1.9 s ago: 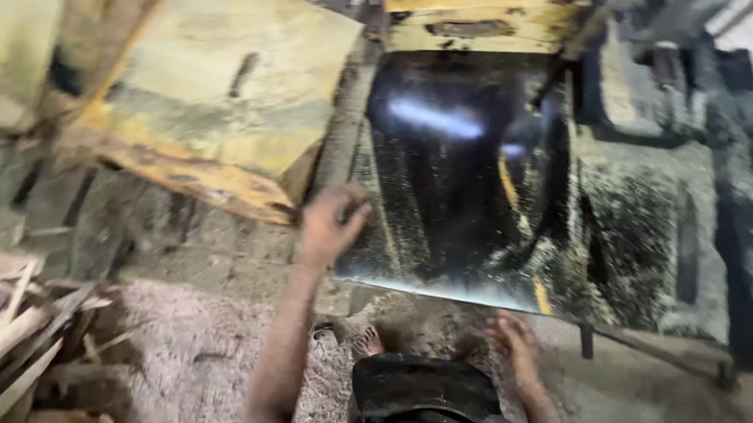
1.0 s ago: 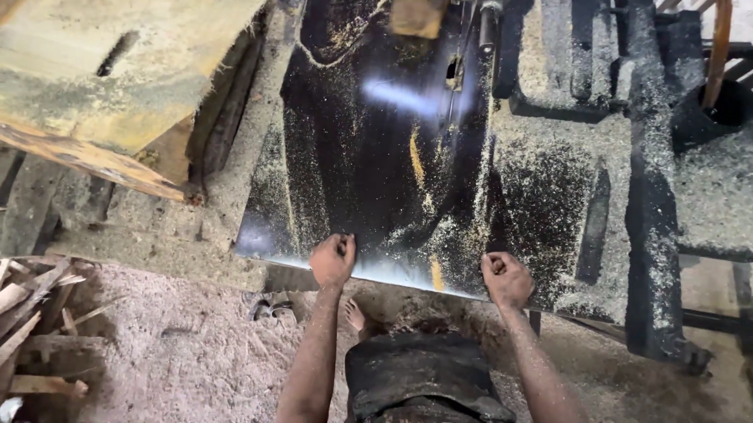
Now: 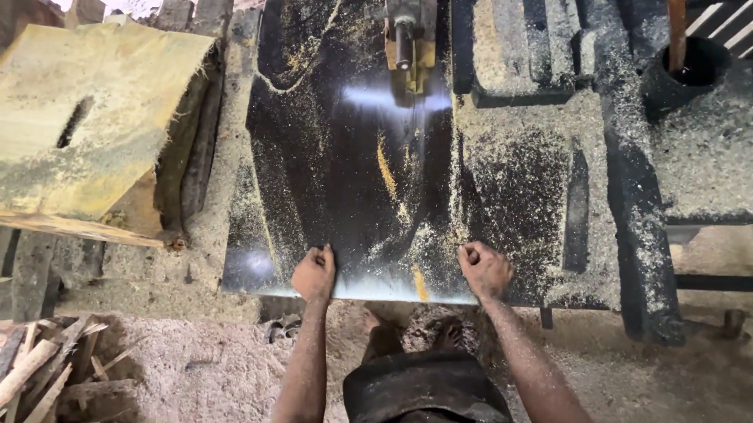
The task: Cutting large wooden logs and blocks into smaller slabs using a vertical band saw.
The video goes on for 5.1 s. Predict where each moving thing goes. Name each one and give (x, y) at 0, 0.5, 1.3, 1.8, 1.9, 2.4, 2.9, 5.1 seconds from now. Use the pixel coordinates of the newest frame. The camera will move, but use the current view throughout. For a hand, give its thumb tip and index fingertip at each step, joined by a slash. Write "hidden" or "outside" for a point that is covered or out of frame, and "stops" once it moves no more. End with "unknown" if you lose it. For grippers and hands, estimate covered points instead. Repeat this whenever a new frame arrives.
tapered wood piece with bark and yellow end: (398, 45) (398, 45) (431, 89) (380, 210) (375, 218) (340, 246) (299, 212) hidden
narrow bark offcut with yellow end: hidden hidden (456, 105) (462, 190) (468, 190) (435, 216) (435, 216) hidden
left hand: (328, 246)/(326, 261) (331, 245)/(327, 259) (436, 152)/(403, 133) (347, 291)/(339, 278) (346, 305)/(344, 290) (336, 330)/(361, 323) (298, 279)/(324, 271) outside
right hand: (461, 250)/(467, 253) (464, 248)/(469, 249) (441, 145)/(468, 148) (481, 265)/(489, 250) (495, 267)/(504, 253) (367, 325)/(370, 272) (366, 293)/(373, 255) (460, 280)/(453, 256)

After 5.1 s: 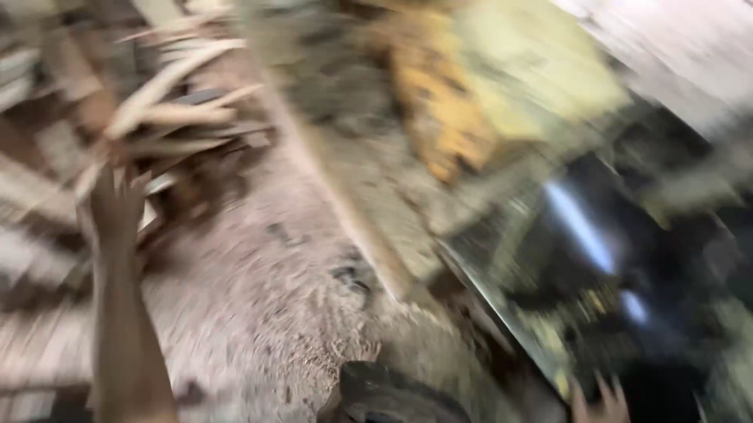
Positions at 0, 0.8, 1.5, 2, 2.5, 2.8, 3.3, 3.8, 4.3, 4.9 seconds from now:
tapered wood piece with bark and yellow end: hidden outside outside outside outside outside outside (714, 309) (693, 364) (655, 366)
thin pointed yellow wood offcut: hidden hidden hidden hidden hidden hidden hidden (640, 315) (520, 332) hidden
left hand: (142, 175)/(119, 153) (513, 301)/(506, 298) (513, 302)/(505, 299) (518, 290)/(502, 290) (525, 291)/(511, 291) (533, 292)/(519, 294) (642, 277)/(622, 247) (633, 363)/(606, 309) (491, 340)/(492, 351) (334, 203)/(340, 213)
right hand: (559, 392)/(576, 372) (575, 408)/(585, 412) (587, 413)/(594, 411) (605, 415)/(609, 415) (608, 421)/(610, 421) (622, 414)/(623, 417) (687, 315)/(690, 333) (632, 349)/(645, 378) (574, 391)/(643, 409) (600, 407)/(649, 422)

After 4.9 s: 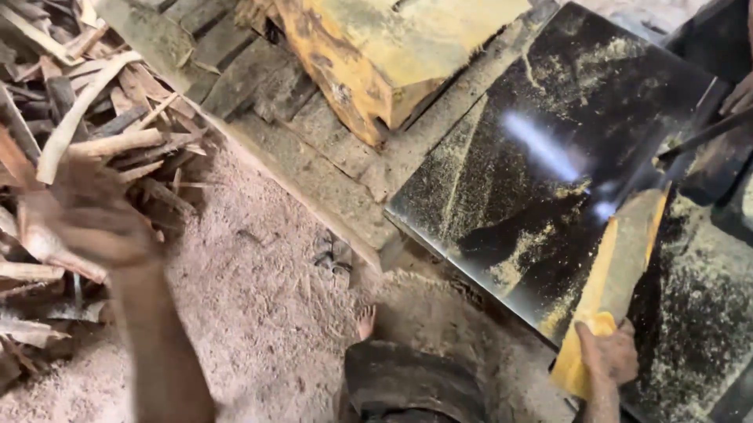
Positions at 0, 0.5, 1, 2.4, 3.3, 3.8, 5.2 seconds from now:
large log block with yellow cut faces: (388, 49) (388, 49) (388, 49) (357, 48) (436, 66) (501, 56) (531, 19)
tapered wood piece with bark and yellow end: (612, 282) (398, 333) (299, 145) hidden hidden hidden hidden
left hand: (268, 213)/(278, 221) (347, 312)/(375, 259) (334, 281)/(292, 250) (233, 9)/(205, 20) (413, 117)/(370, 69) (514, 211)/(494, 152) outside
right hand: (576, 329)/(619, 329) (446, 374)/(440, 329) (399, 195)/(365, 191) (315, 116)/(308, 59) (413, 200)/(437, 176) (459, 135)/(450, 120) (495, 100)/(545, 78)

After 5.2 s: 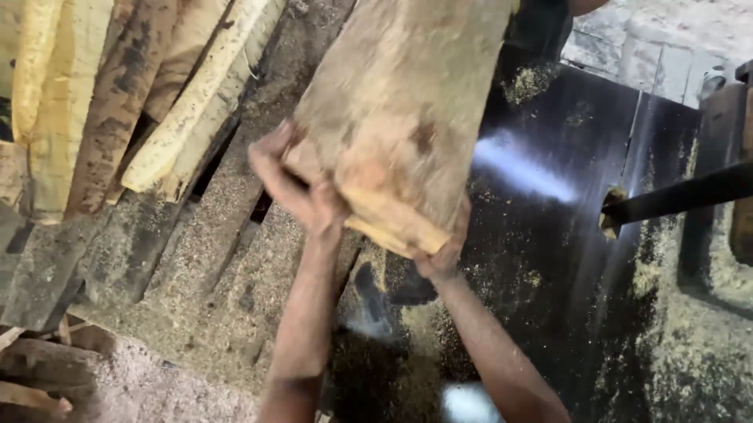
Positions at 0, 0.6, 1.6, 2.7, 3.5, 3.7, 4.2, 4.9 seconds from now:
large log block with yellow cut faces: (400, 112) (420, 117) (389, 64) (482, 78) (419, 87) stops
left hand: (316, 175)/(288, 133) (353, 149)/(302, 123) (328, 358)/(323, 341) (314, 104)/(316, 92) (210, 229)/(160, 194) (210, 384)/(148, 376) outside/(352, 410) (422, 420)/(391, 392)
right hand: (408, 247)/(455, 198) (437, 231)/(486, 193) (483, 402)/(484, 394) (410, 325)/(409, 315) (532, 387)/(535, 385) (533, 393)/(533, 393) (554, 393)/(560, 394) outside

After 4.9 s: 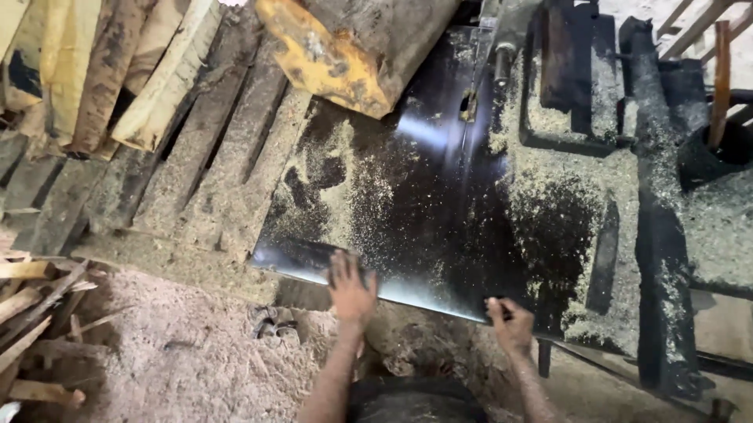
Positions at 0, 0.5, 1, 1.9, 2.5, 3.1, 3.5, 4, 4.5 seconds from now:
left hand: (374, 271)/(350, 248) (333, 249)/(331, 240) (337, 250)/(336, 243) (341, 247)/(334, 233) (341, 245)/(336, 239) (351, 231)/(344, 214) (354, 222)/(346, 209) (355, 221)/(345, 207) (359, 216)/(350, 204)
right hand: (488, 301)/(487, 303) (494, 287)/(496, 291) (502, 282)/(509, 287) (493, 286)/(498, 285) (500, 286)/(505, 286) (499, 256)/(503, 259) (500, 251)/(503, 253) (500, 252)/(504, 257) (501, 242)/(506, 247)

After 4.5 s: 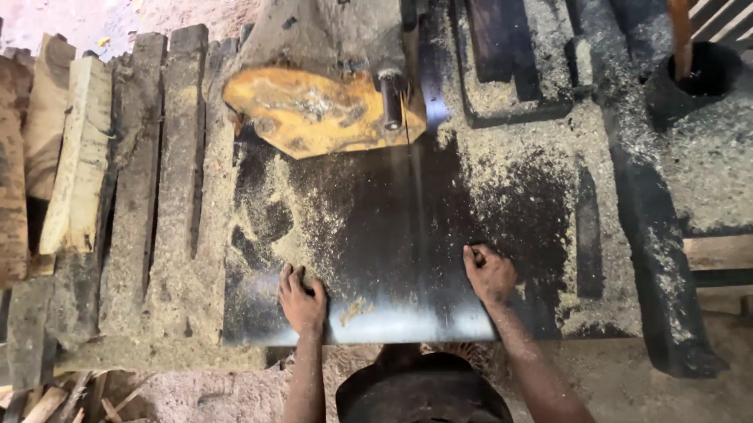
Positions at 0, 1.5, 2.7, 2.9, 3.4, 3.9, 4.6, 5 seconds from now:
large log block with yellow cut faces: (324, 73) (324, 73) (332, 77) (334, 91) (344, 134) (357, 207) (370, 252) (338, 208)
yellow slab with dark saw marks: hidden hidden (407, 77) (410, 92) (415, 132) (430, 187) (499, 232) (499, 232)
left hand: (315, 277)/(301, 267) (339, 261)/(329, 250) (263, 91)/(236, 84) (264, 114)/(242, 100) (261, 189)/(243, 160) (269, 280)/(251, 239) (360, 364)/(296, 346) (349, 357)/(292, 340)
right hand: (467, 250)/(474, 250) (465, 213)/(472, 226) (432, 101)/(426, 121) (434, 123)/(432, 138) (443, 179)/(438, 188) (459, 263)/(452, 263) (436, 368)/(449, 325) (393, 337)/(404, 307)

